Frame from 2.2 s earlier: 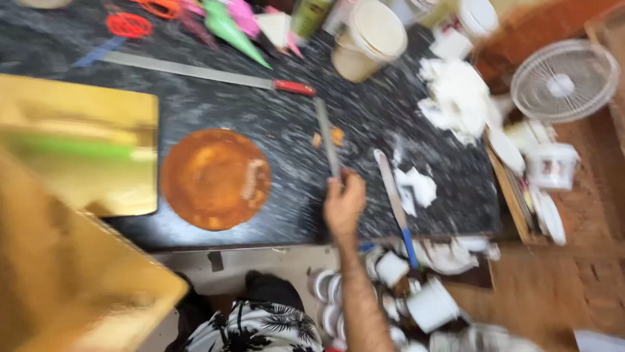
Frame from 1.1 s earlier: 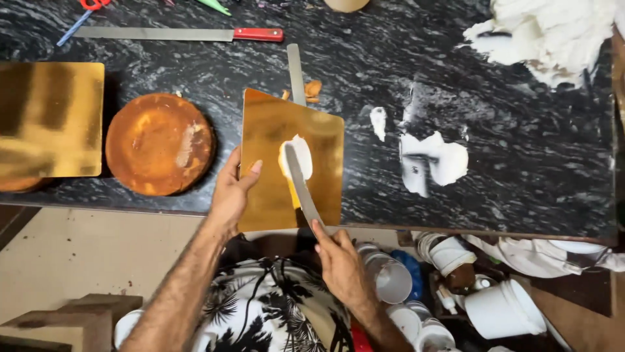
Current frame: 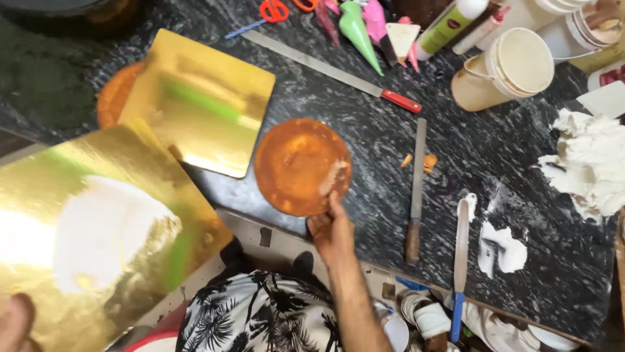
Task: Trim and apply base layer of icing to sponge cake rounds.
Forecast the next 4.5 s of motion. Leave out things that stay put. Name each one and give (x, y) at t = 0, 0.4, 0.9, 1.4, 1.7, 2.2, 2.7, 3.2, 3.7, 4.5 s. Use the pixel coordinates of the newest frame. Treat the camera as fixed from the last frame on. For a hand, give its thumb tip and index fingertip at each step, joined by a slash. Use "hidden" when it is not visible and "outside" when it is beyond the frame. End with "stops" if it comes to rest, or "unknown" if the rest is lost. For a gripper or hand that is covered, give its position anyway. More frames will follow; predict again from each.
square gold cake board: (103, 235) (112, 245) (260, 219) (319, 224) (312, 206) (309, 198) (303, 195) (303, 195) (303, 195) (302, 220)
dark brown round sponge cake: (303, 167) (303, 151) (347, 192) (326, 236) (321, 206) (313, 199) (310, 193) (310, 193) (310, 193) (330, 217)
left hand: (23, 315)/(15, 285) (37, 303)/(30, 268) (216, 233)/(210, 214) (262, 235)/(277, 221) (269, 204)/(275, 202) (284, 198)/(261, 175) (343, 210)/(339, 176) (346, 208)/(340, 173) (344, 220)/(329, 184) (282, 207)/(301, 210)
right hand: (333, 196)/(325, 197) (315, 170)/(328, 155) (379, 209)/(376, 184) (371, 243)/(399, 202) (354, 225)/(375, 208) (344, 223)/(363, 205) (362, 225)/(375, 208) (343, 232)/(363, 204) (348, 209)/(362, 181) (316, 252)/(331, 198)

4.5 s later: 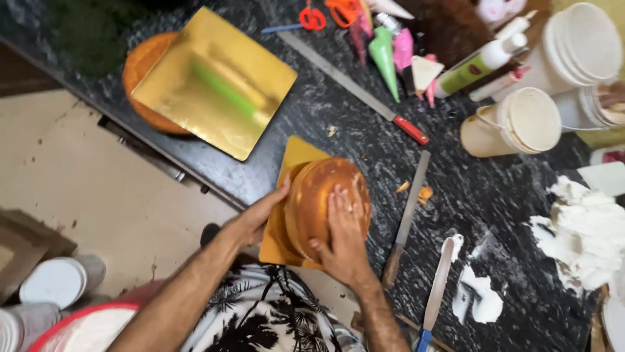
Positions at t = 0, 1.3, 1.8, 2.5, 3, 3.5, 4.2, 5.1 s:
square gold cake board: (298, 205) (129, 37) outside outside outside hidden hidden hidden
square gold cake board: (216, 82) (216, 82) (186, 37) (348, 173) stops
dark brown round sponge cake: (328, 208) (124, 5) outside outside outside hidden hidden hidden
golden round sponge cake: (161, 83) (161, 83) (161, 83) (190, 67) (307, 168) (334, 183) stops
long knife with wooden handle: (407, 219) (407, 219) (407, 219) (407, 219) (404, 221) (346, 208) (341, 215) (327, 222)
left hand: (284, 184)/(300, 194) (28, 35)/(91, 23) outside (161, 60)/(175, 53) (280, 201)/(289, 154) (332, 199)/(337, 167) (337, 191)/(343, 161) (335, 189)/(342, 158)
right hand: (307, 237)/(336, 189) (357, 188)/(373, 169) (253, 123)/(246, 127) (347, 194)/(365, 191) (379, 275)/(384, 264) (330, 259)/(312, 263) (324, 268)/(306, 274) (313, 267)/(297, 275)

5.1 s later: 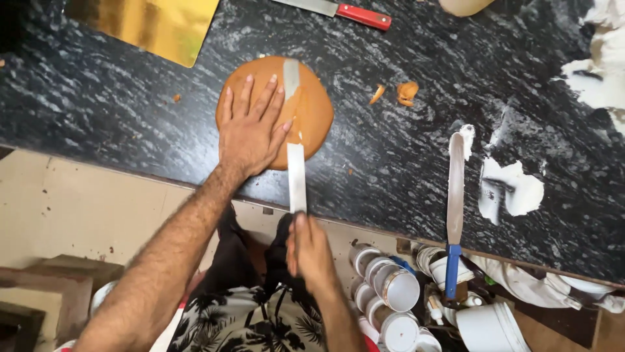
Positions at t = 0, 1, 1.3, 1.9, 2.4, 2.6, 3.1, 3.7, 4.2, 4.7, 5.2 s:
golden round sponge cake: (274, 112) (293, 111) (284, 119) (287, 145) (287, 145) (287, 145) (287, 145) (287, 145) (287, 145) (283, 155) (280, 164)
long knife with wooden handle: (296, 161) (378, 179) (364, 150) (394, 202) (370, 166) (372, 159) (369, 213) (364, 226) (365, 193) (373, 200) (361, 212)
left hand: (288, 122)/(281, 86) (265, 107)/(220, 74) (328, 99)/(313, 63) (347, 184)/(313, 138) (337, 156)/(336, 127) stops
right hand: (302, 212)/(291, 225) (349, 228)/(358, 227) (329, 207)/(343, 207) (355, 252)/(364, 245) (336, 237)/(353, 226) (337, 210)/(352, 208) (339, 267)/(352, 261) (334, 276)/(345, 274) (322, 236)/(335, 234) (326, 255)/(339, 253) (323, 266)/(334, 265)

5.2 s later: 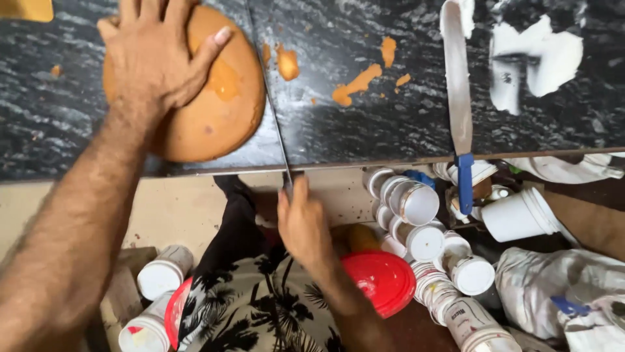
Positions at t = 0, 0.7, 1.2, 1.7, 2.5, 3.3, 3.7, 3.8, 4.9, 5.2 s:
golden round sponge cake: (185, 82) (192, 87) (191, 87) (185, 85) (176, 82) (178, 87) (178, 88) (162, 90) (166, 94) (152, 86)
long knife with wooden handle: (272, 110) (283, 127) (275, 104) (264, 109) (265, 101) (263, 101) (266, 103) (255, 110) (255, 112) (262, 134)
left hand: (231, 35)/outside (208, 26)/outside (217, 28)/outside unknown
right hand: (282, 197)/(296, 193) (291, 206)/(305, 201) (285, 189)/(298, 186) (279, 192)/(292, 184) (277, 180)/(291, 174) (278, 182)/(291, 174) (279, 180)/(292, 175) (280, 190)/(293, 184) (276, 190)/(289, 178) (284, 219)/(296, 213)

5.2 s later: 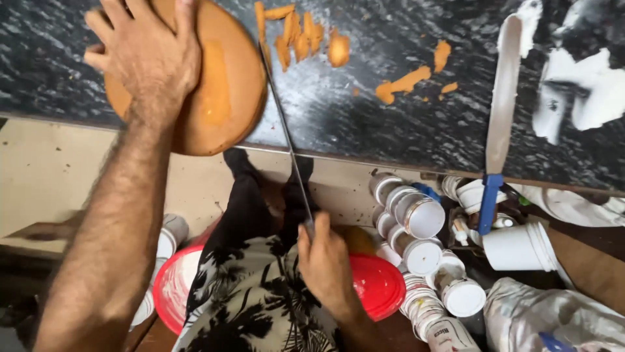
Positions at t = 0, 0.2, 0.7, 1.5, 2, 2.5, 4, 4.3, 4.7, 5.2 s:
golden round sponge cake: (186, 75) (184, 67) (189, 61) (203, 27) (226, 52) (284, 15) (284, 21) (225, 26) (205, 26) (223, 60)
long knife with wooden handle: (287, 137) (276, 103) (286, 112) (352, 95) (327, 95) (262, 108) (383, 111) (361, 131) (321, 111) (327, 99)
left hand: (198, 5)/outside (219, 20)/outside (62, 54)/(77, 27) outside (178, 12)/outside (165, 0)/outside (329, 2)/outside (236, 2)/outside (271, 37)/outside (265, 57)/outside
right hand: (298, 225)/(310, 220) (280, 181)/(293, 176) (293, 185)/(304, 183) (328, 178)/(332, 182) (321, 177)/(309, 168) (269, 167)/(255, 180) (349, 185)/(360, 188) (333, 211)/(342, 213) (304, 189)/(309, 187) (311, 168)/(292, 171)

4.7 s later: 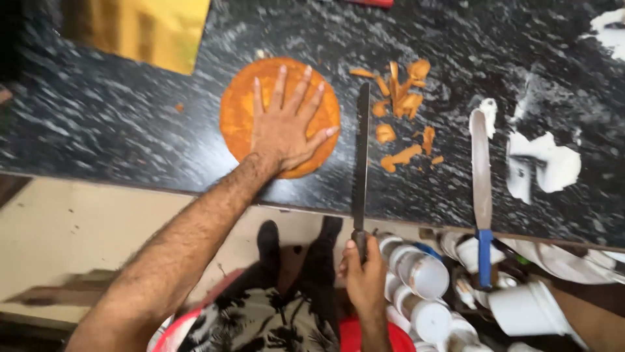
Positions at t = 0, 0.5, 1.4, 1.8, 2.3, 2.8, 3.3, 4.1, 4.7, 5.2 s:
golden round sponge cake: (279, 117) (288, 140) (288, 140) (288, 140) (288, 140) (288, 140) (288, 140) (304, 143) (292, 116) (292, 116)
long knife with wooden handle: (361, 176) (359, 162) (312, 156) (297, 165) (276, 199) (251, 152) (241, 169) (423, 166) (392, 145) (392, 145)
icing spatula with blue handle: (481, 198) (481, 198) (481, 198) (481, 198) (481, 198) (481, 198) (481, 198) (481, 198) outside outside
left hand: (332, 126)/(319, 79) (326, 139)/(296, 97) (327, 150)/(312, 107) (326, 147)/(310, 106) (328, 147)/(312, 104) (331, 147)/(315, 101) (338, 134)/(321, 86) (285, 151)/(242, 138) (299, 112)/(271, 92) (311, 114)/(290, 99)
right hand: (349, 242)/(351, 240) (357, 224)/(339, 226) (317, 221)/(307, 231) (303, 220)/(295, 233) (281, 241)/(277, 252) (264, 221)/(260, 234) (264, 241)/(262, 251) (423, 219)/(444, 203) (611, 215)/outside outside

